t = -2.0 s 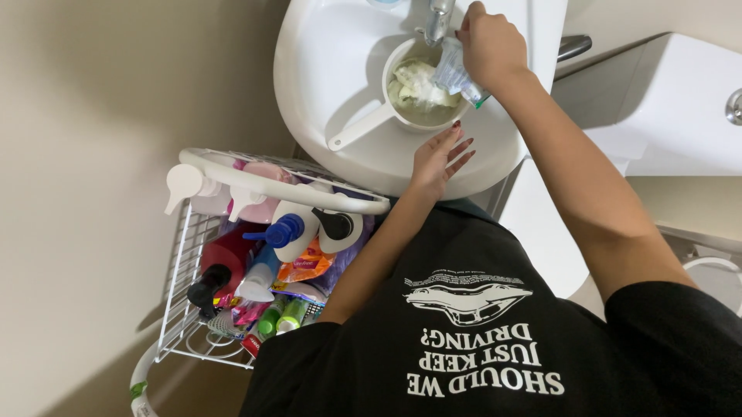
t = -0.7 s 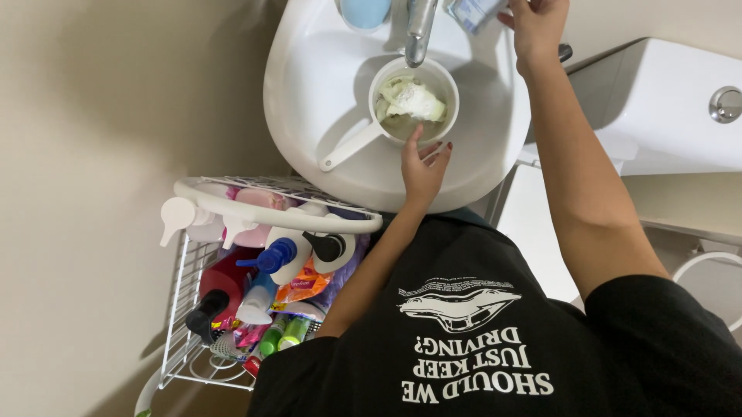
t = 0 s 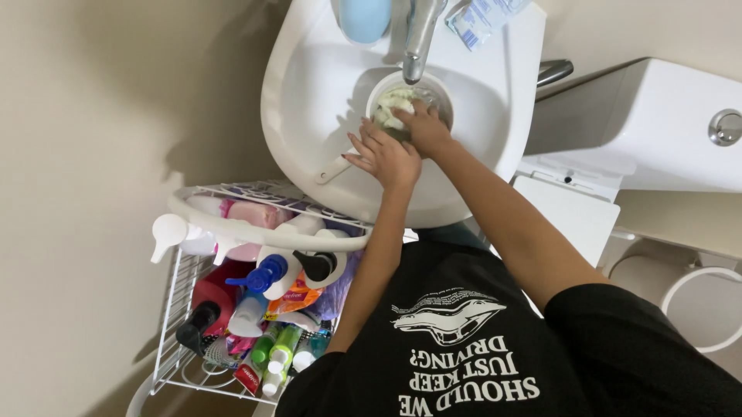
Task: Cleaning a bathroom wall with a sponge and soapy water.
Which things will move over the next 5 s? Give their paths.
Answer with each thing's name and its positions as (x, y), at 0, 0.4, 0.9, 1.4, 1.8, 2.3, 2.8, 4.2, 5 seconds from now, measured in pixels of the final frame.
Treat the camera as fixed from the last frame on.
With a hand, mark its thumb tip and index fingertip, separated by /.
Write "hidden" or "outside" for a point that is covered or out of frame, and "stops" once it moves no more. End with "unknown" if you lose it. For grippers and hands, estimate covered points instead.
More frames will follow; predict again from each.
white plastic water dipper: (409, 111) (408, 116) (438, 132) (532, 198) (635, 326) outside outside outside outside
pale yellow sponge cloth: (395, 108) (397, 123) (415, 138) (505, 196) (620, 321) outside outside outside outside
left hand: (403, 143)/(363, 119) (380, 137)/(369, 137) (400, 145)/(390, 148) (493, 193)/(476, 194) (616, 321)/(595, 315) outside outside outside outside
right hand: (402, 143)/(391, 111) (398, 136)/(407, 122) (423, 164)/(424, 117) (508, 219)/(532, 185) (602, 350)/(656, 317) outside outside outside outside

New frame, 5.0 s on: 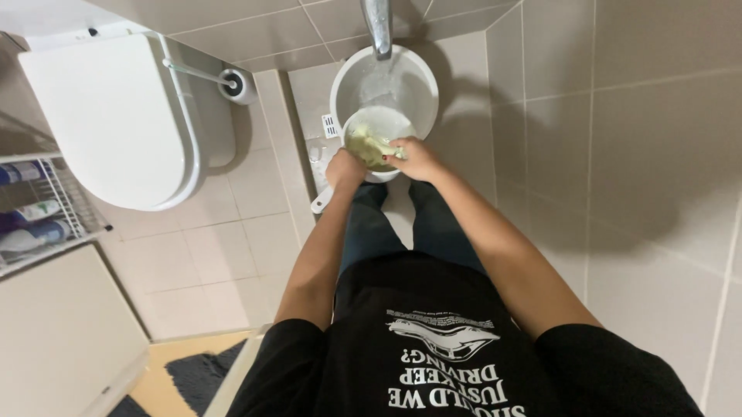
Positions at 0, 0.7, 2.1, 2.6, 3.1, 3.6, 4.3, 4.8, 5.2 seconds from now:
white plastic water dipper: (378, 142) (414, 134) (380, 102) (383, 104) (384, 107) (398, 135) (384, 133) (387, 107) (371, 120)
pale yellow sponge cloth: (371, 148) (393, 115) hidden hidden hidden (339, 115) stops
left hand: (357, 156)/(348, 156) (386, 159)/(391, 160) (388, 134)/(379, 137) (390, 134)/(382, 139) (392, 137)/(379, 139) (402, 183)/(380, 161) (399, 167)/(398, 159) (391, 164)/(383, 155) (378, 189)/(375, 182)
right hand: (386, 159)/(392, 144) (423, 133)/(422, 125) unknown

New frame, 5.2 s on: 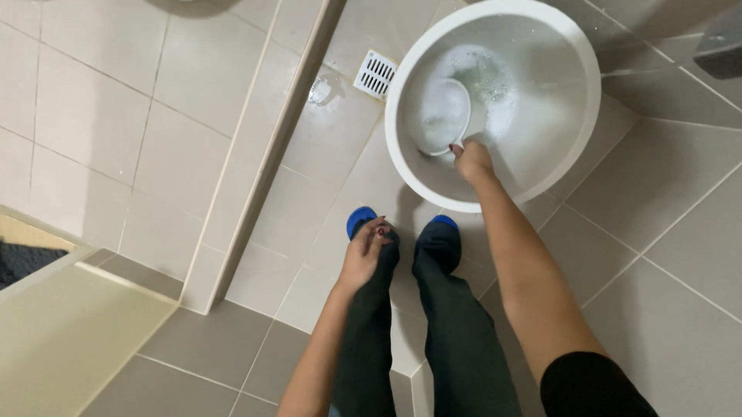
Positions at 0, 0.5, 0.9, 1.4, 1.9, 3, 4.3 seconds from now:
white plastic water dipper: (439, 117) (488, 146) (508, 192) (578, 248) (598, 259) (572, 249) (644, 236)
left hand: (381, 236)/(385, 220) (458, 222)/(451, 207) (476, 239)/(472, 224) (512, 287)/(466, 238) (522, 296)/(472, 248) (505, 289)/(449, 236) (578, 279)/(611, 294)
right hand: (455, 150)/(465, 153) (498, 210)/(485, 216) (563, 280)/(562, 273) (515, 257)/(511, 227) (548, 239)/(551, 203) (518, 281)/(505, 221) outside

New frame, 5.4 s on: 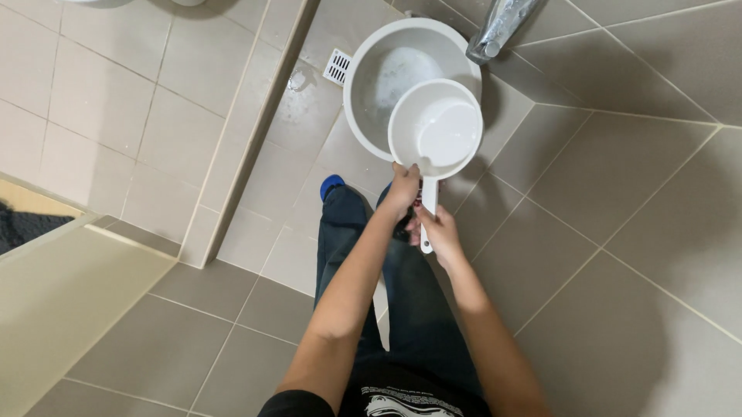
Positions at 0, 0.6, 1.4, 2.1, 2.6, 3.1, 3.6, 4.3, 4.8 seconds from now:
white plastic water dipper: (435, 130) (412, 98) (434, 106) (382, 106) (379, 136) (371, 127) (370, 127) (367, 125) (366, 115)
left hand: (415, 165)/(408, 163) (337, 170)/(338, 163) (403, 161)/(408, 164) (352, 152)/(353, 131) (351, 160)/(350, 158) (347, 153)/(343, 151) (344, 155)/(339, 152) (341, 152)/(341, 152) (344, 146)/(345, 147)
right hand: (421, 207)/(417, 207) (412, 126)/(415, 127) (423, 168)/(431, 154) (415, 109)/(422, 100) (381, 116)/(381, 108) (388, 120)/(393, 109) (395, 109)/(401, 107) (409, 96)/(413, 88) (395, 103)/(400, 102)

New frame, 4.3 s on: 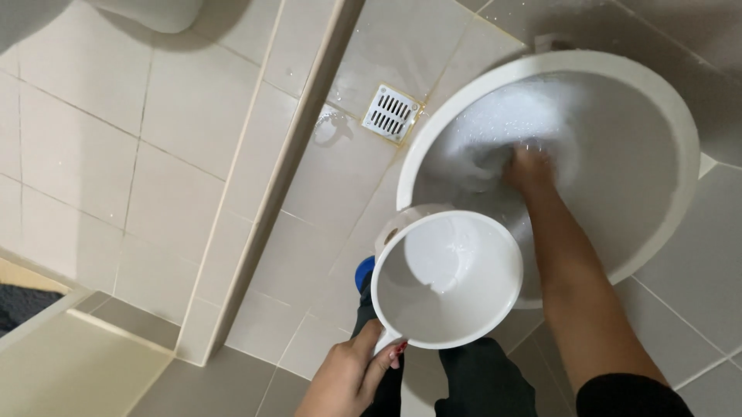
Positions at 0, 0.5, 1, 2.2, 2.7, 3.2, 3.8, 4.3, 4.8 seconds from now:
white plastic water dipper: (445, 278) (445, 262) (437, 305) (590, 370) (557, 169) (466, 181) outside hidden hidden
pale yellow sponge cloth: hidden hidden (605, 274) (573, 350) (553, 162) (599, 256) outside hidden hidden
left hand: (393, 349)/(392, 334) (399, 339)/(400, 329) (410, 398)/(393, 378) outside outside/(472, 397) (364, 387)/(367, 360) outside unknown
right hand: (499, 164)/(504, 149) (474, 176)/(480, 170) (627, 265)/(617, 245) outside/(554, 405) (549, 223)/(558, 237) (495, 221)/(502, 241) outside unknown

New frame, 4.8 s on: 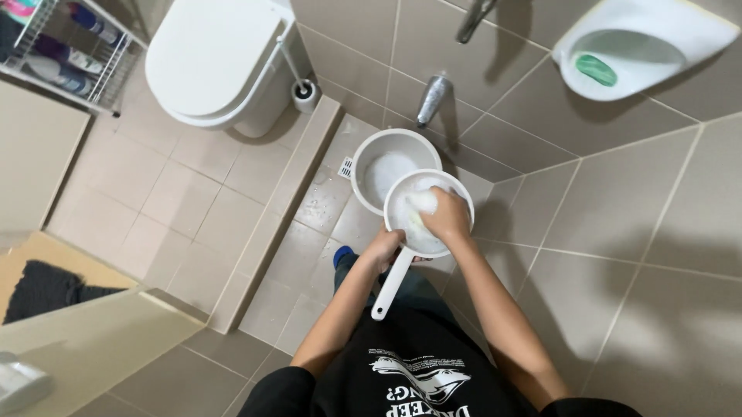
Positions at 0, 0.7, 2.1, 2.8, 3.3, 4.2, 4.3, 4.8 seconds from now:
white plastic water dipper: (428, 213) (443, 217) (320, 203) (212, 149) (254, 120) (327, 54) (327, 44) (320, 14)
pale yellow sponge cloth: (420, 211) hidden hidden (190, 146) (222, 108) (328, 24) outside outside
left hand: (405, 235)/(397, 211) (415, 241)/(404, 211) (311, 239)/(298, 218) (191, 180)/(190, 158) (225, 148)/(229, 126) (299, 83)/(295, 64) (300, 74)/(291, 55) (290, 43)/(283, 20)
right hand: (421, 211)/(426, 191) (427, 227)/(435, 192) (321, 219)/(307, 205) (206, 147)/(200, 129) (239, 128)/(218, 95) (317, 38)/outside (333, 7)/outside outside

